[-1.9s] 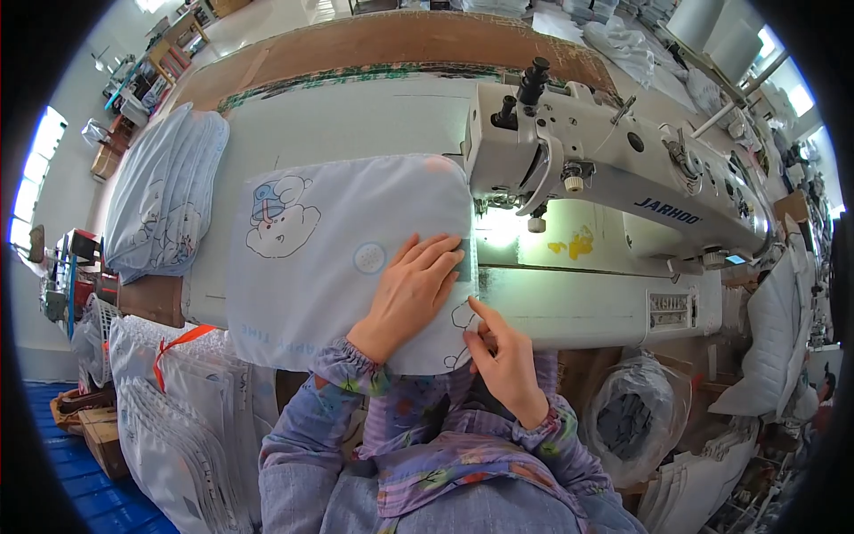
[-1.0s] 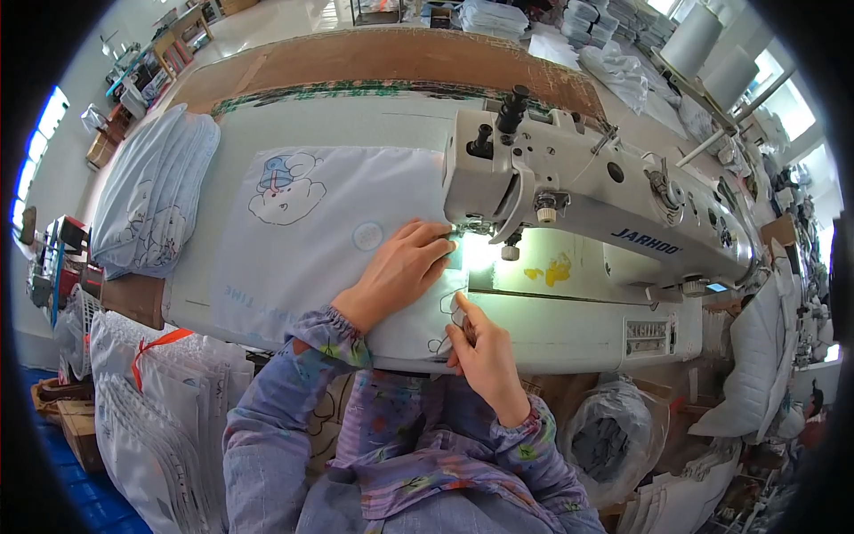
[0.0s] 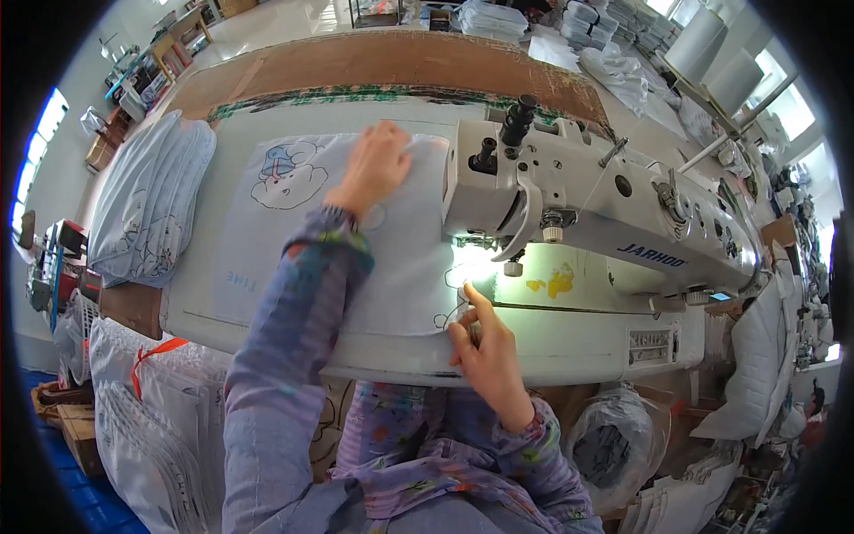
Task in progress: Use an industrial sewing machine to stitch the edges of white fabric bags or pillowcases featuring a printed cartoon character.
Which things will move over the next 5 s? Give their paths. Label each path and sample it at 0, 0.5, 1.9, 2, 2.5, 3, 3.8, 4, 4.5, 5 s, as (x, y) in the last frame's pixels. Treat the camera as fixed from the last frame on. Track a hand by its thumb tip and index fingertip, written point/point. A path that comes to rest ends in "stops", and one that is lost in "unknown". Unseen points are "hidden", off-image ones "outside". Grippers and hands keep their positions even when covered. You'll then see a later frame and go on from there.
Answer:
white cartoon-print pillowcase: (358, 234) (417, 358) (477, 350) (494, 329) (526, 305) (518, 299) (527, 301) (522, 300) (520, 285) (433, 174)
small gray fabric patch: (448, 250) (440, 247) hidden hidden (461, 265) (455, 253) (459, 257) (460, 258) (451, 253) (442, 249)
small metal thread snips: (472, 331) (531, 410) (614, 389) (606, 383) (555, 346) (490, 299) (635, 348) (602, 350) (614, 345) hidden
left hand: (411, 161)/(413, 154) (327, 296)/(319, 286) (459, 279)/(450, 239) (441, 289)/(433, 252) (455, 303)/(456, 273) (436, 281)/(432, 272) (452, 282)/(453, 255) (459, 304)/(451, 270) (460, 277)/(452, 251) (371, 206)/(357, 204)
right hand: (453, 328)/(466, 287) (505, 407)/(505, 382) (584, 384)/(581, 377) (597, 302)/(595, 290) (584, 349)/(609, 314) (491, 305)/(494, 269) (618, 336)/(638, 313) (577, 358)/(600, 323) (589, 345)/(608, 320) (572, 232)/(577, 231)

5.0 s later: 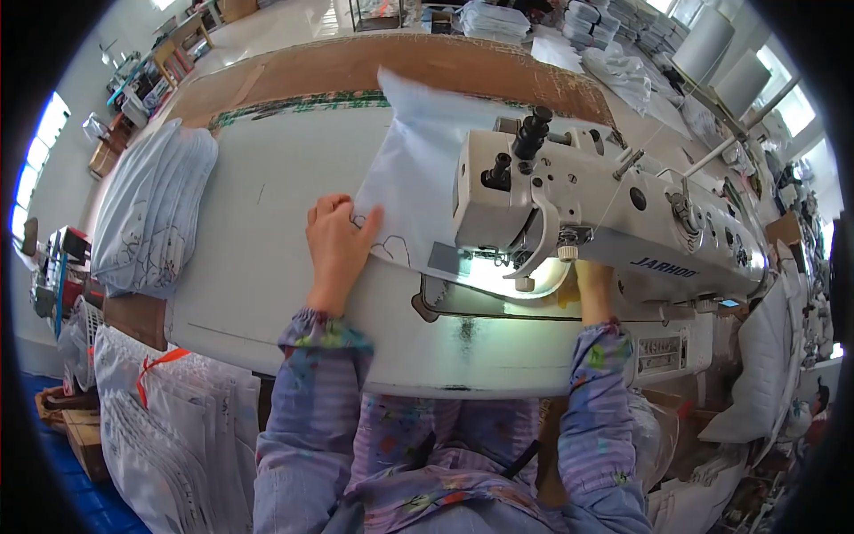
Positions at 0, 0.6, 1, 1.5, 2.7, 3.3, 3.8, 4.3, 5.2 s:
white cartoon-print pillowcase: (434, 180) (425, 154) (425, 162) (411, 149) (135, 514) (149, 483) stops
white cartoon-print pillowcase: (136, 207) (136, 207) (136, 207) (136, 207) (136, 207) (115, 198) (317, 295) (334, 292) (306, 303)
small gray fabric patch: (444, 258) (439, 244) (439, 252) (423, 233) outside (168, 532) hidden hidden hidden
small metal thread snips: hidden hidden hidden hidden hidden (583, 352) (464, 336) hidden hidden
left hand: (371, 215)/(356, 213) (365, 220)/(351, 220) (363, 227)/(349, 226) (359, 193)/(371, 161) (108, 435)/(94, 429) (113, 221)/(116, 209) (425, 366)/(427, 343) (422, 317)/(429, 294) (405, 306)/(412, 284)
right hand: (576, 237)/(581, 237) (558, 248)/(567, 241) (559, 250)/(566, 247) (547, 235)/(560, 230) (572, 247)/(576, 234) (574, 341)/(575, 327) (445, 343)/(450, 309) (468, 373)/(471, 359) (583, 436)/(589, 443)

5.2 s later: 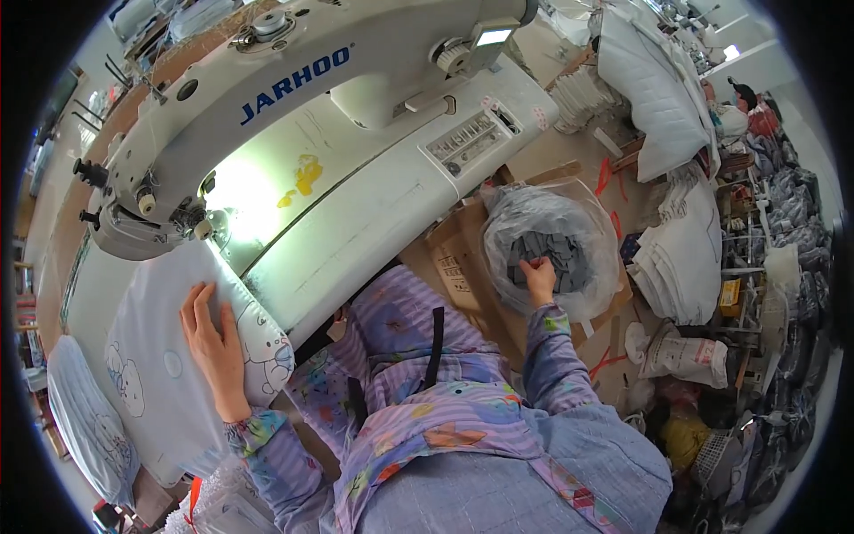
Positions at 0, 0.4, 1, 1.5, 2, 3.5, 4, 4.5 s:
white cartoon-print pillowcase: (180, 367) (184, 355) (180, 357) (180, 354) (181, 355) (166, 326) (165, 322) (156, 309)
small gray fabric patch: hidden (553, 259) (257, 282) (243, 280) (237, 282) (228, 253) (227, 249) (217, 232)
small metal thread snips: hidden hidden hidden hidden (282, 310) (280, 292) (287, 291) (273, 267)
left hand: (221, 306)/(209, 288) (226, 298)/(216, 278) (228, 301)/(217, 289) (240, 296)/(231, 283) (237, 297)/(233, 279) (234, 264)/(227, 247) (230, 270)/(232, 258) (210, 251)/(214, 240)
right hand: (517, 260)/(530, 261) (557, 245)/(558, 250) (252, 272)/(248, 263) (272, 278)/(257, 268) (286, 321)/(269, 304) (273, 301)/(259, 273) (278, 302)/(262, 274) (266, 279)/(253, 251)

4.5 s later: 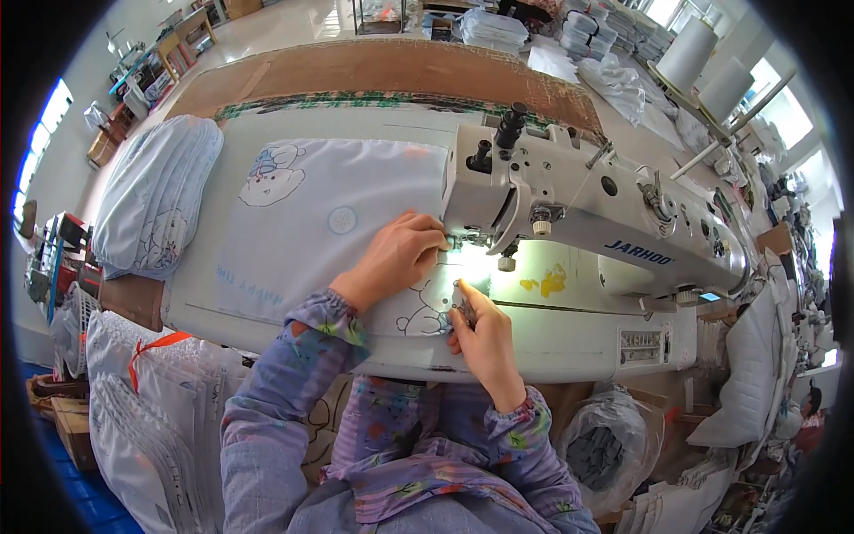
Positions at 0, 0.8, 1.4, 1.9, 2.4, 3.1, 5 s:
white cartoon-print pillowcase: (340, 230) (386, 310) (424, 348) (426, 342) (482, 345) (530, 308) (412, 168)
small metal thread snips: (464, 310) (428, 427) (525, 440) (520, 443) hidden hidden (485, 267)
left hand: (430, 248)/(442, 244) (356, 200)/(346, 204) (448, 288)/(448, 258) (449, 275)/(447, 244) (447, 277)/(445, 250) (452, 294)/(454, 265) (433, 249)/(431, 244)
right hand: (453, 313)/(458, 283) (410, 427)/(413, 379) (493, 438)/(496, 415) (494, 441)/(497, 409) (584, 387)/(584, 367) (539, 331)/(560, 293) (478, 277)/(485, 268)

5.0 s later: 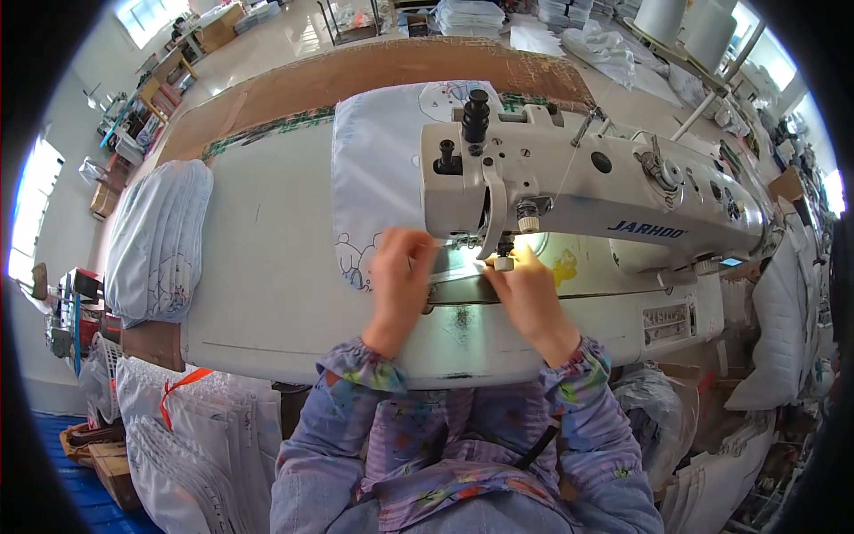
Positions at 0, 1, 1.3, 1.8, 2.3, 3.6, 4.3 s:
white cartoon-print pillowcase: (400, 174) (412, 157) (423, 138) (424, 136) hidden (119, 494) (119, 494)
white cartoon-print pillowcase: (147, 240) (147, 240) (147, 240) (147, 240) (147, 240) (132, 261) (115, 205)
small gray fabric patch: hidden (432, 248) (441, 232) (225, 343) (102, 422) hidden hidden
small metal thread snips: (491, 263) (525, 273) (517, 290) (500, 322) hidden (488, 331) (503, 334)
left hand: (433, 253)/(431, 248) (426, 256)/(427, 238) (407, 231)/(411, 219) (375, 182)/(359, 179) unknown
right hand: (485, 274)/(492, 264) (523, 276)/(523, 257) (410, 428)/(381, 414) (504, 326)/(494, 297) (517, 288)/(505, 277) (498, 333)/(488, 310) (494, 332)/(486, 311)

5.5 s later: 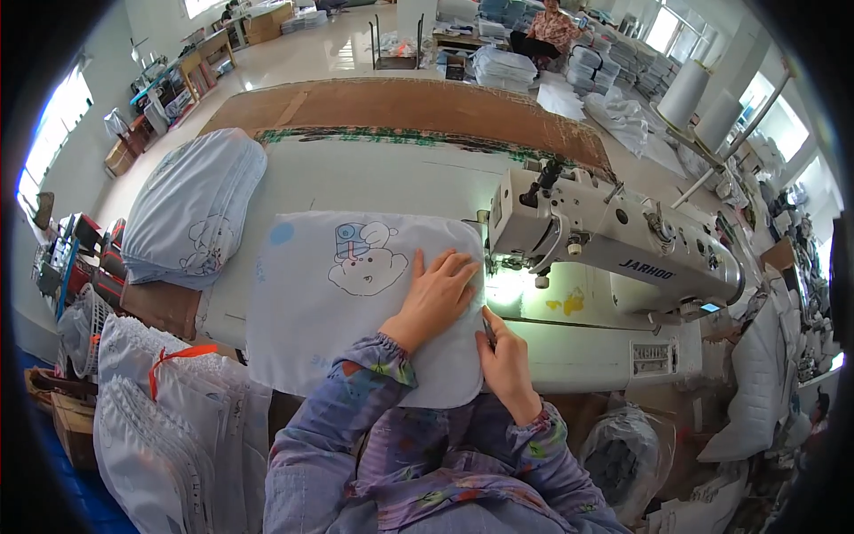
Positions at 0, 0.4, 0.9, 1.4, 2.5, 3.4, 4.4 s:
right hand: (480, 333)/(488, 307) (604, 410)/(602, 413) (593, 460)/(611, 457) (589, 468)/(614, 469) (590, 479)/(596, 482) (599, 472)/(601, 472) (631, 456)/(632, 461)

